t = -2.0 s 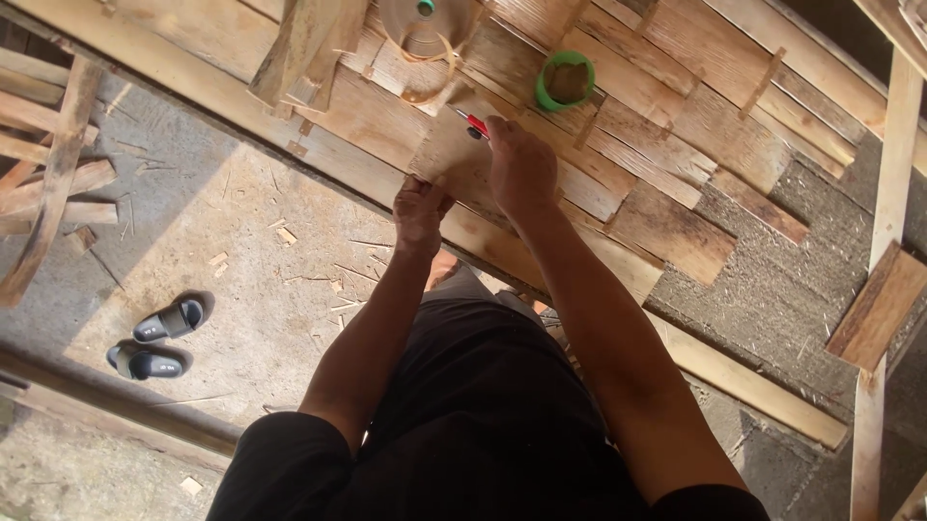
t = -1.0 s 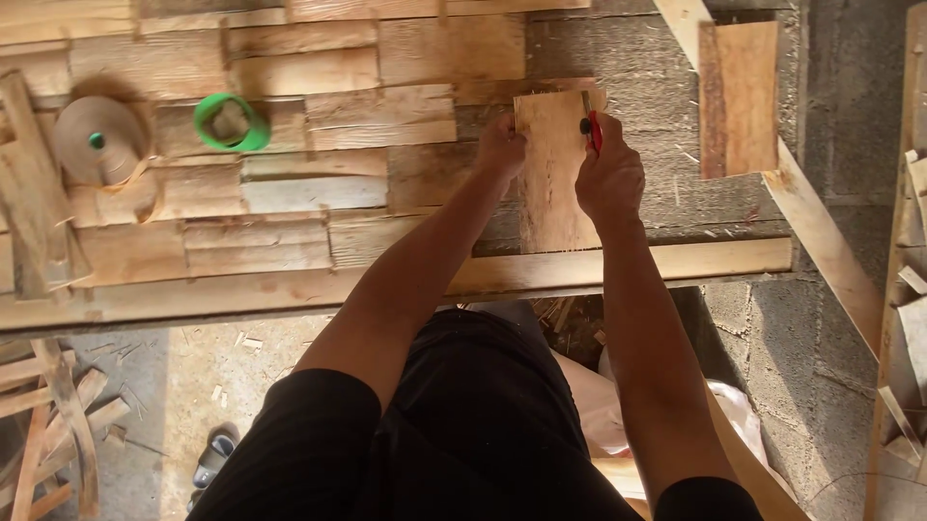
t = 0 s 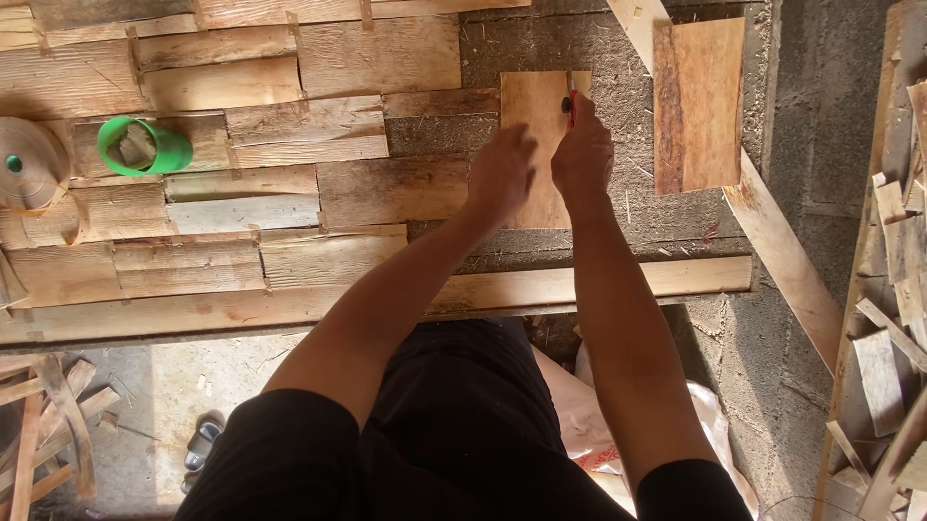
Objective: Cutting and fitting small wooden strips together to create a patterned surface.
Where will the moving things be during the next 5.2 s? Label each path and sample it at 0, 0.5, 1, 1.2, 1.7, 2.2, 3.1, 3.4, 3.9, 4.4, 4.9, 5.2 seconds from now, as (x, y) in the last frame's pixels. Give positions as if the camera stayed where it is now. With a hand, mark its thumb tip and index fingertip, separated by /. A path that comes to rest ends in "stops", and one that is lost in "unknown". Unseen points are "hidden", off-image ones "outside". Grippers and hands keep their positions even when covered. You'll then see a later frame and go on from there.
red utility knife: (572, 106) (569, 111) (567, 119) (567, 124) (565, 133) (563, 142) (562, 158) (563, 164) (562, 172) (562, 183) (564, 193) (561, 202)
left hand: (532, 170)/(531, 144) (536, 230)/(541, 172) (534, 226)/(540, 173) (536, 225)/(540, 171) (529, 224)/(541, 167) (527, 223)/(539, 167) (529, 217)/(537, 165) (529, 217)/(537, 165) (528, 215)/(538, 162) (528, 215)/(538, 165) (524, 209)/(538, 163) (524, 207)/(536, 165)
right hand: (577, 128)/(579, 95) (571, 136)/(577, 100) (569, 142)/(574, 109) (569, 149)/(573, 116) (566, 159)/(570, 125) (563, 168)/(567, 133) (563, 182)/(566, 150) (566, 188)/(568, 153) (565, 197)/(568, 161) (565, 207)/(569, 172) (567, 219)/(570, 185) (563, 226)/(569, 194)

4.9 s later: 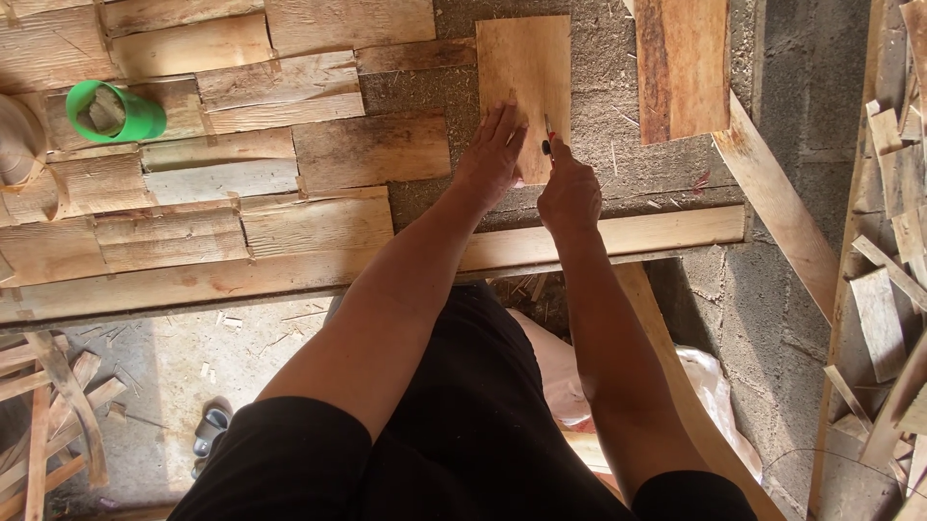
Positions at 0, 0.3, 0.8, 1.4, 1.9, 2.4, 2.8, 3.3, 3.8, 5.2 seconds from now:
red utility knife: (550, 146) (548, 156) (548, 164) (548, 178) (547, 189) (549, 199) (552, 206) (565, 213) (557, 62) (552, 64)
left hand: (514, 169)/(525, 119) (514, 168)/(523, 121) (516, 171)/(524, 119) (513, 164)/(523, 121) (516, 167)/(525, 121) (513, 163)/(525, 120) (519, 165)/(528, 119) (518, 162)/(527, 119) (524, 185)/(531, 124) (522, 182)/(531, 120)
right hand: (555, 173)/(557, 137) (551, 182)/(556, 147) (553, 195)/(558, 158) (553, 211)/(555, 169) (553, 226)/(557, 180) (556, 232)/(559, 191) (557, 233)/(563, 196) (571, 226)/(567, 208) (558, 83)/(567, 39) (557, 87)/(560, 47)

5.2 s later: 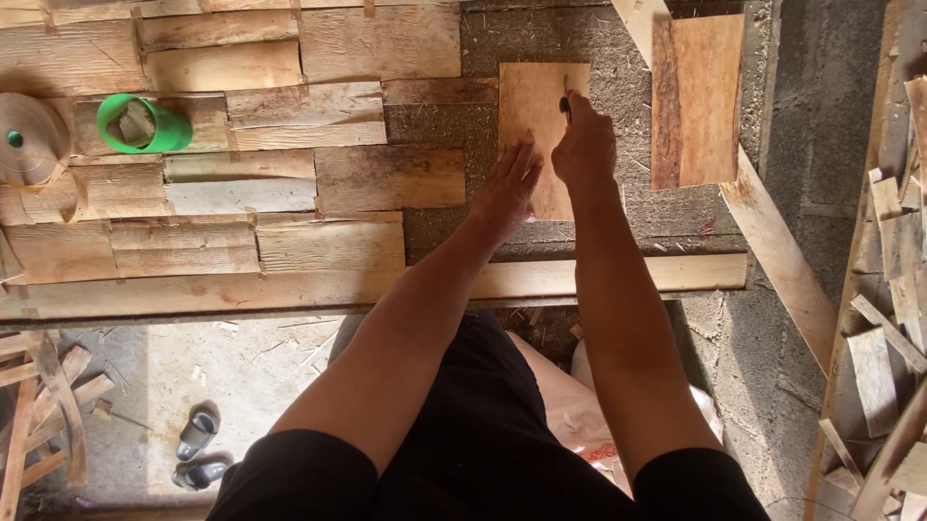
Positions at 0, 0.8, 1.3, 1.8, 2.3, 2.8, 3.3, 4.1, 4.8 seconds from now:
wide light wood veneer piece: (542, 140) (544, 139) (532, 139) (535, 139) (522, 133) (522, 133) (514, 125) (533, 115) (531, 224)
red utility knife: (566, 104) (561, 188) (565, 258) (631, 213) (630, 198) (613, 212) stops
narrow light wood strip: hidden hidden (577, 159) (577, 159) (577, 159) (552, 166) (440, 238) stops
left hand: (530, 212)/(542, 155) (534, 213)/(543, 154) (534, 203)/(544, 157) (537, 221)/(542, 161) (392, 268)/(373, 234) (356, 294)/(333, 257) (351, 310)/(331, 268) (350, 311)/(327, 268) (347, 309)/(326, 275)
right hand: (571, 127)/(575, 90) (568, 215)/(572, 179) (566, 273)/(569, 244) (630, 223)/(638, 217) (592, 203)/(635, 185) (566, 218)/(620, 184) (482, 207)/(552, 165) (560, 186)/(574, 175) (558, 286)/(570, 274)

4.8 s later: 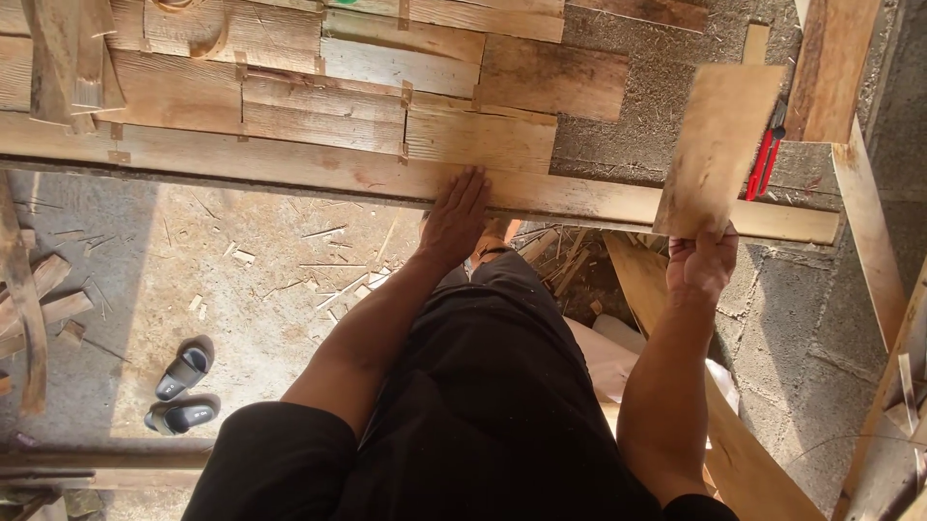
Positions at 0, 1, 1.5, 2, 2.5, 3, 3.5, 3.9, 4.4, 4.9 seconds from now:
wide light wood veneer piece: (718, 151) (651, 188) (651, 188) (651, 188) (651, 188) (651, 188) (651, 188) (643, 190) (634, 193) (612, 162)
left hand: (488, 221)/(485, 178) (485, 220)/(474, 178) (487, 224)/(475, 179) (492, 224)/(477, 178) (494, 224)/(479, 177) (494, 228)/(479, 177) (506, 225)/(488, 166) (513, 202)/(489, 174) (498, 170)/(508, 133) (498, 165)/(508, 132)
right hand: (712, 216)/(719, 209) (716, 145)/(721, 139) (550, 127)/(552, 135) (544, 125)/(548, 129) (545, 124)/(550, 126) (544, 123)/(549, 125) (604, 155)/(614, 136) (631, 230)/(637, 163) (629, 226)/(629, 160) (603, 201)/(601, 141)

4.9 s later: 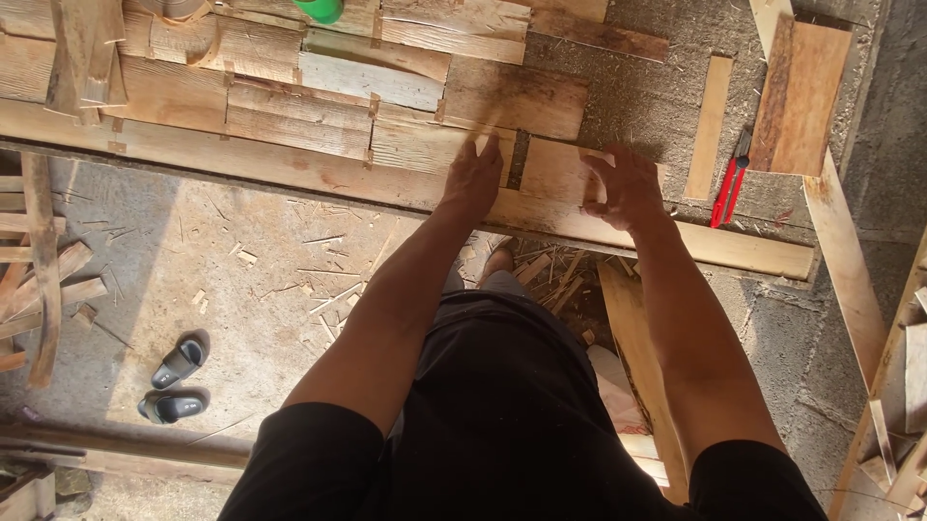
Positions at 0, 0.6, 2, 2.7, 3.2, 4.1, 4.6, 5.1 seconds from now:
left hand: (484, 177)/(496, 146) (482, 178)/(508, 144) (482, 185)/(519, 156) (487, 188)/(519, 157) (488, 188)/(519, 157) (497, 190)/(517, 156) (495, 193)/(518, 155) (492, 196)/(518, 154)
right hand: (585, 216)/(584, 157) (577, 206)/(576, 149) (578, 189)/(590, 137) (618, 186)/(655, 158) (611, 186)/(656, 157) (575, 178)/(584, 129) (569, 173)/(584, 119) (568, 167)/(587, 115)

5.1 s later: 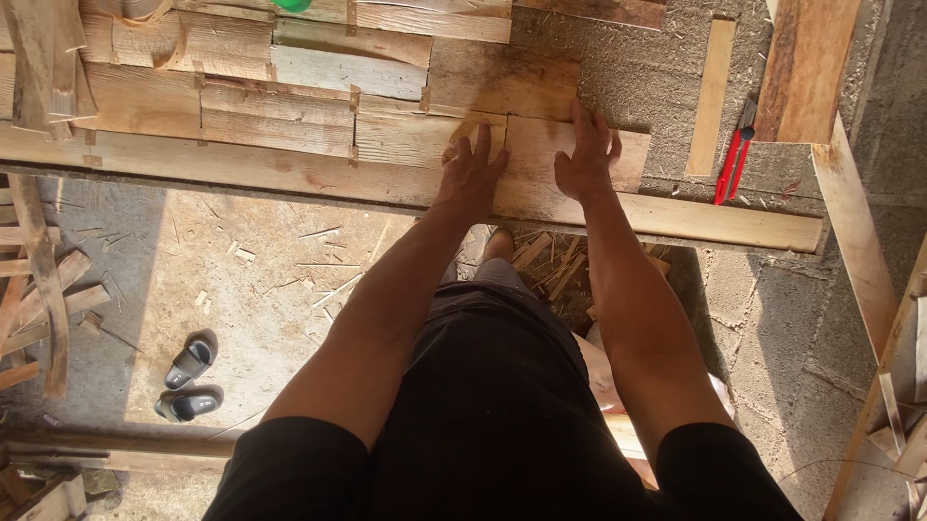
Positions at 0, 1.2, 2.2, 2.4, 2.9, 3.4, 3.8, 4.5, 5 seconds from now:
right hand: (561, 157)/(578, 101) (573, 96)/(589, 89) (573, 95)/(587, 91) (573, 93)/(588, 91) (574, 91)/(588, 89) (586, 99)/(588, 93) (628, 127)/(635, 112) (636, 163)/(650, 160) (563, 163)/(572, 126)

